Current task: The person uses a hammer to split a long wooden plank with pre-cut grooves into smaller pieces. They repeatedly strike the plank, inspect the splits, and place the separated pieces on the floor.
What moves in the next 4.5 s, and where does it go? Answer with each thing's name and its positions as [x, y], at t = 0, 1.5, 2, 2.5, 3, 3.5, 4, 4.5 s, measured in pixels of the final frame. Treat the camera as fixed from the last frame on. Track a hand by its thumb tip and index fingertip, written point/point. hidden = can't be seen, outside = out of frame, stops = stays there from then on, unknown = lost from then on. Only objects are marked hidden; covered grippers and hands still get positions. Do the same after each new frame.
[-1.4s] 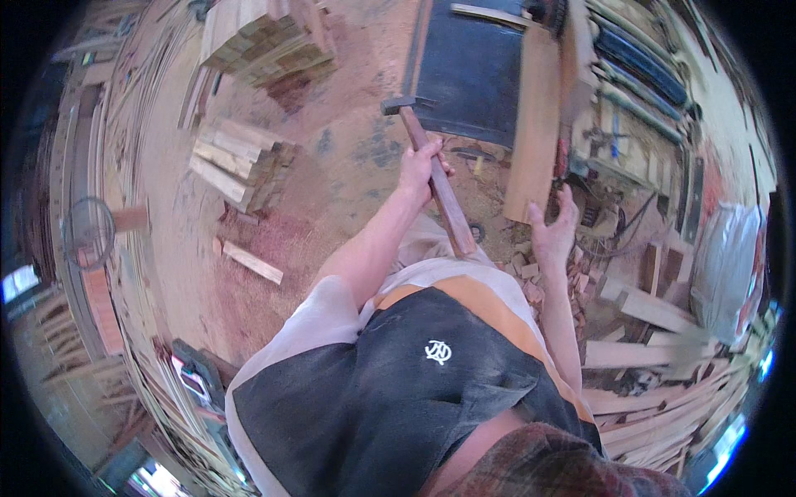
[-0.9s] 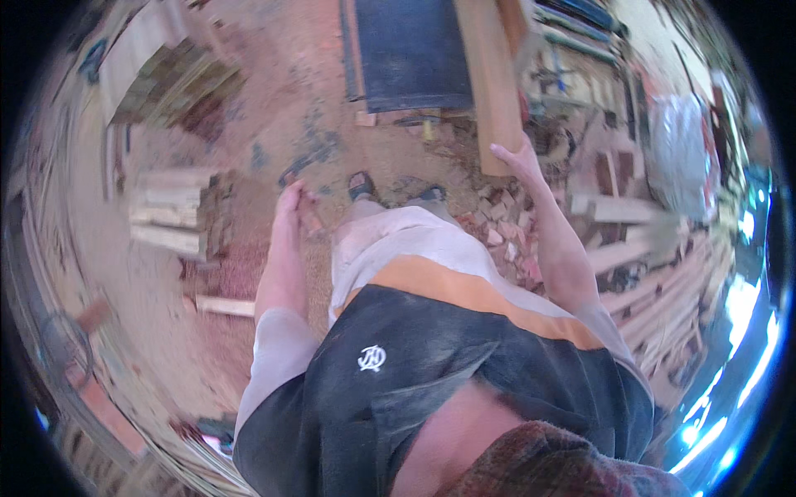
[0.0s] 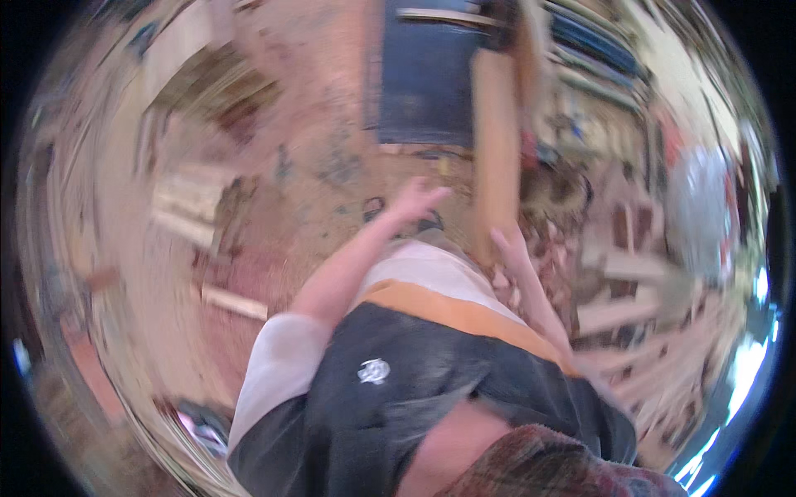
curved slotted wooden plank: [496, 155] [202, 357] [180, 370] [181, 420] [200, 426] [209, 419] [202, 422] [202, 422]
black and teal tape measure: hidden [198, 433] [198, 433] [212, 443] [226, 453] [218, 453] [208, 450] [188, 424]
left hand: [445, 189]/[429, 182] [211, 333]/[213, 322] [191, 365]/[192, 366] [201, 414]/[198, 417] [225, 443]/[229, 448] [218, 447]/[219, 453] [206, 448]/[211, 455] [186, 427]/[187, 427]
right hand: [491, 233]/[498, 215] [232, 330]/[217, 306] [209, 350]/[196, 325] [198, 405]/[189, 384] [208, 412]/[202, 398] [205, 399]/[202, 387] [261, 298]/[273, 277] [280, 312]/[285, 290]

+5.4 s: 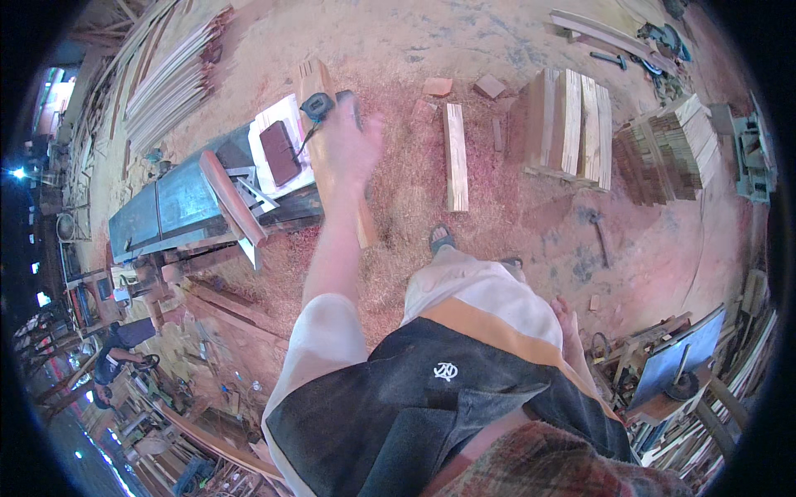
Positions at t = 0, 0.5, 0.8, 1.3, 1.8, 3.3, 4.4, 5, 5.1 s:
pale curved slotted wooden plank: [455, 157] [455, 157] [455, 157] [455, 157] [455, 157] [455, 157] [455, 157] [455, 163] [462, 191]
left hand: [377, 119]/[351, 103] [547, 250]/[541, 231] [588, 257]/[582, 242] [506, 227]/[496, 220] [505, 218]/[496, 211] [574, 290]/[569, 277] [460, 202]/[438, 185] [454, 171]/[442, 161] [463, 187]/[457, 183]
right hand: [553, 301]/[558, 297] [575, 316]/[574, 312] [580, 339]/[578, 336] [593, 295]/[594, 291] [535, 349]/[534, 349] [546, 364]/[545, 359] [472, 406]/[466, 408] [478, 383]/[478, 382] [491, 370]/[486, 373]

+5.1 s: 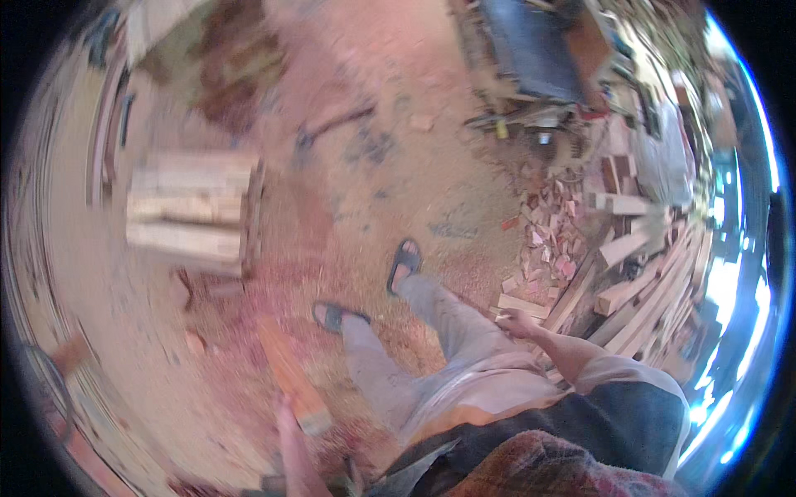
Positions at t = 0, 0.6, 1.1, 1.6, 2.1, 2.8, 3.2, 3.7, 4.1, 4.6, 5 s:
pale curved slotted wooden plank: [292, 375] [474, 122] [527, 104] [503, 111] [474, 114] [482, 123] [499, 118] [534, 112] [557, 120] [559, 111] [555, 102]
left hand: [288, 392]/[286, 385] [502, 229]/[467, 172] [541, 119]/[513, 107] [560, 111]/[548, 124] [541, 108]/[510, 120] [539, 124]/[515, 132] [543, 120]/[524, 129] [561, 101]/[535, 77] [580, 109]/[558, 88] [582, 101]/[562, 81] [581, 91]/[563, 71]
right hand: [497, 323]/[500, 318] [523, 219]/[495, 202] [558, 167]/[539, 160] [527, 170]/[510, 170] [534, 151]/[526, 154] [543, 127]/[538, 129] [574, 158]/[553, 161] [579, 179]/[562, 176] [592, 185]/[577, 182] [598, 175]/[583, 173] [596, 167]/[580, 165]

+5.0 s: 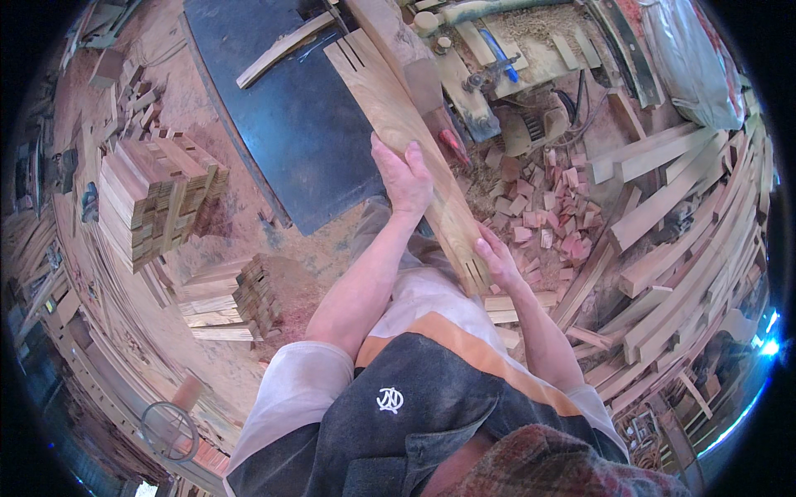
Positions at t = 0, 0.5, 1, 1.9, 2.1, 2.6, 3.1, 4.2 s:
pale curved slotted wooden plank: [408, 154] [405, 149] [403, 148] [403, 143] [406, 148] [409, 157] [407, 157] [422, 219]
right hand: [477, 241]/[472, 223] [474, 239]/[469, 219] [472, 236]/[470, 216] [471, 234]/[470, 214] [473, 239]/[472, 217] [476, 250]/[476, 227] [477, 251]/[476, 229] [511, 345]/[507, 288]

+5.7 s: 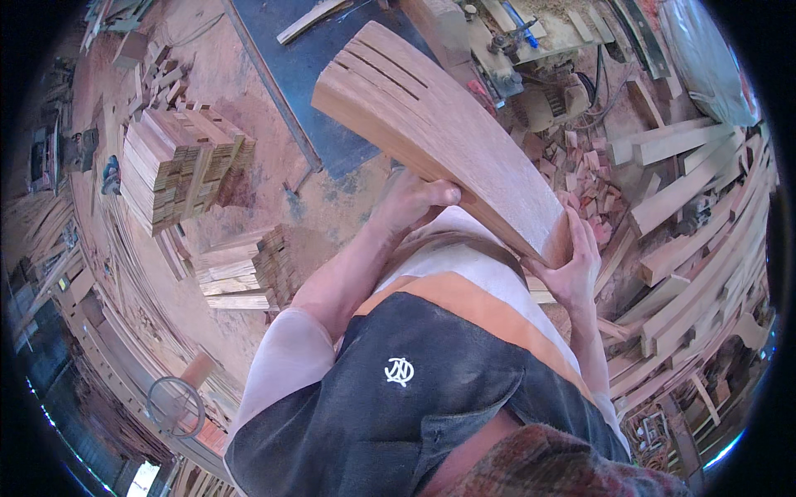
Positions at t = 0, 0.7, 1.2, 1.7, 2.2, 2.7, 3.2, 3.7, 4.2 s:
pale curved slotted wooden plank: [454, 147] [468, 157] [466, 157] [464, 164] [463, 166] [452, 164] [477, 163] [452, 119] [438, 91]
left hand: [452, 194]/[465, 149] [390, 156]/[415, 108] [349, 123]/[372, 102] [366, 131]/[373, 110] [374, 140]/[370, 113] [372, 155]/[355, 121] [460, 126]/[428, 104] [445, 91]/[402, 75] [430, 69]/[388, 56]
right hand: [524, 258]/[567, 202] [539, 255]/[585, 216] [540, 249]/[579, 209] [538, 250]/[578, 211] [537, 248]/[575, 209] [529, 266]/[553, 209] [519, 183]/[500, 197] [495, 146]/[478, 158] [487, 160]/[487, 152]

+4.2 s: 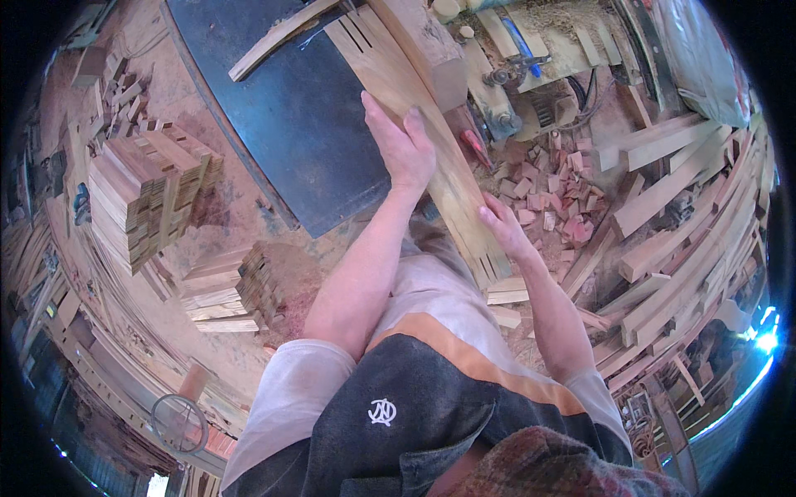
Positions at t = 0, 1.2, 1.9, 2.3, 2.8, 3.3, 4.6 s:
hammer with wooden handle: hidden [279, 189] [279, 189] [279, 189] [279, 189] [267, 227] [525, 54]
pale curved slotted wooden plank: [423, 134] [478, 172] [449, 283] [463, 256] [453, 288] [432, 311] [461, 314]
left hand: [415, 113]/[364, 96] [418, 227]/[390, 204] [352, 316]/[350, 311] [318, 252]/[319, 251] [295, 176]/[292, 179] [282, 228]/[280, 226] [507, 77]/[526, 57]
right hand: [476, 212]/[474, 191] [524, 243]/[515, 213] [470, 306]/[481, 272] [487, 295]/[501, 272] [453, 335]/[468, 325] [428, 334]/[437, 335] [460, 319]/[456, 317]

